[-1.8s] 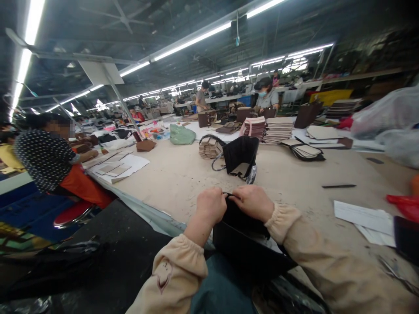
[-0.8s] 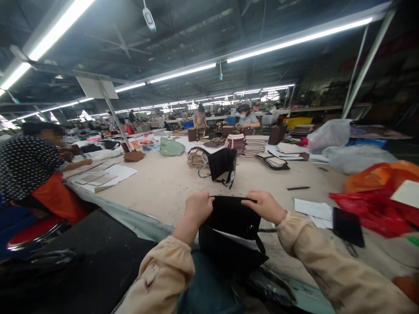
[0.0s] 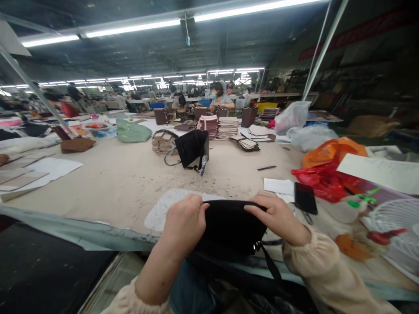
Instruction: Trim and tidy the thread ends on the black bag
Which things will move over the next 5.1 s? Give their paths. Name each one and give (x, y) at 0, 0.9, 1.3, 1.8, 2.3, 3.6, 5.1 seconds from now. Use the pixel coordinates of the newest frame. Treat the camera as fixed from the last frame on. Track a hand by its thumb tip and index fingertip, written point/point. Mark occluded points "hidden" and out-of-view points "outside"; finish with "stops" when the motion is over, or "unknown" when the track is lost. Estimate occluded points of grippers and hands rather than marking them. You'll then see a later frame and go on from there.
left hand: (205, 204)/(201, 213) (203, 202)/(201, 210) (203, 201)/(200, 210) (203, 201)/(200, 210) (207, 219)/(199, 206) (206, 193)/(203, 199) (199, 206)/(200, 205)
right hand: (248, 206)/(249, 211) (217, 205)/(224, 210) (214, 212)/(221, 205) (216, 205)/(225, 209) (217, 199)/(226, 208) (222, 201)/(233, 211) (212, 195)/(216, 201)

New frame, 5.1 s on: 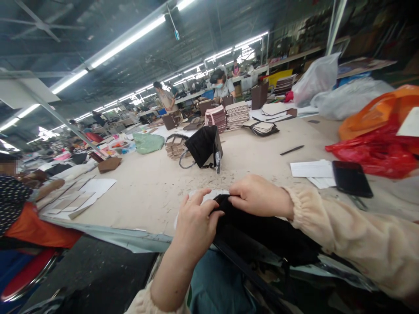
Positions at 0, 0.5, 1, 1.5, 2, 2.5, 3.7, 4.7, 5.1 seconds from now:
left hand: (218, 211)/(219, 210) (216, 202)/(214, 211) (215, 201)/(213, 210) (215, 201)/(213, 210) (216, 209)/(214, 209) (207, 218)/(206, 205) (206, 208)/(208, 213) stops
right hand: (231, 197)/(236, 202) (230, 197)/(238, 202) (228, 199)/(231, 202) (223, 201)/(225, 200) (222, 198)/(229, 200) (221, 200)/(228, 202) (220, 199)/(226, 200) (219, 208)/(215, 199) (219, 202)/(221, 200)

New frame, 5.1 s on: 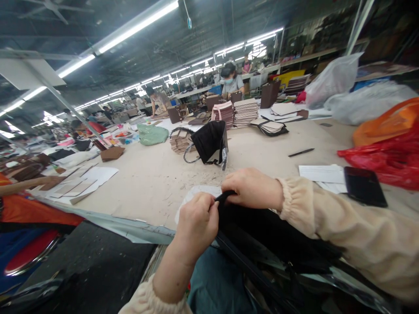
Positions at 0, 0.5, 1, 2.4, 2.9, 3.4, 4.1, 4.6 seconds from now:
black bag with straps: (271, 246) (270, 249) (268, 250) (268, 251) (266, 249) (265, 253) (264, 256) (265, 257)
left hand: (216, 204)/(216, 208) (213, 203)/(214, 207) (211, 201)/(212, 206) (212, 203)/(213, 208) (210, 200)/(210, 206) (210, 201)/(210, 207) (208, 213)/(206, 205) (207, 210)/(211, 207)
right hand: (228, 199)/(229, 197) (223, 200)/(230, 200) (222, 199)/(227, 200) (221, 200)/(218, 199) (220, 197)/(222, 197) (222, 198)/(219, 198) (222, 198)/(217, 198) (215, 207)/(212, 204)

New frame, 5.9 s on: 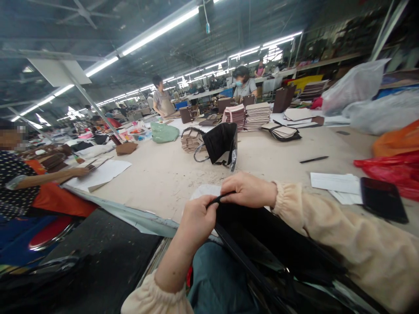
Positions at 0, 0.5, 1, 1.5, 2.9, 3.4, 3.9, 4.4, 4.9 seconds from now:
black bag with straps: (270, 252) (268, 248) (269, 251) (267, 253) (265, 250) (253, 240) (250, 231) (247, 229) (250, 234)
left hand: (216, 205)/(222, 202) (212, 204)/(214, 212) (214, 208)/(214, 214) (211, 206)/(206, 214) (214, 205)/(212, 213) (207, 204)/(207, 209) unknown
right hand: (222, 200)/(225, 202) (221, 199)/(225, 200) (221, 200)/(224, 201) (220, 200)/(223, 200) (221, 201)/(224, 202) (221, 203)/(217, 199) (220, 201)/(224, 199) stops

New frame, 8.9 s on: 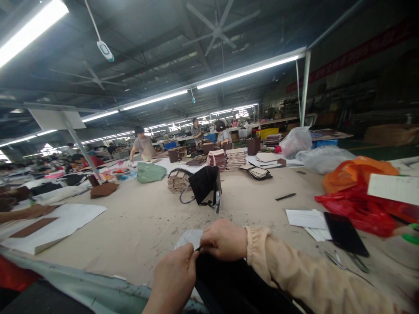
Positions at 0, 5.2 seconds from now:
black bag with straps: (237, 289) (236, 266)
right hand: (204, 252)/(205, 251) (216, 246)/(215, 238)

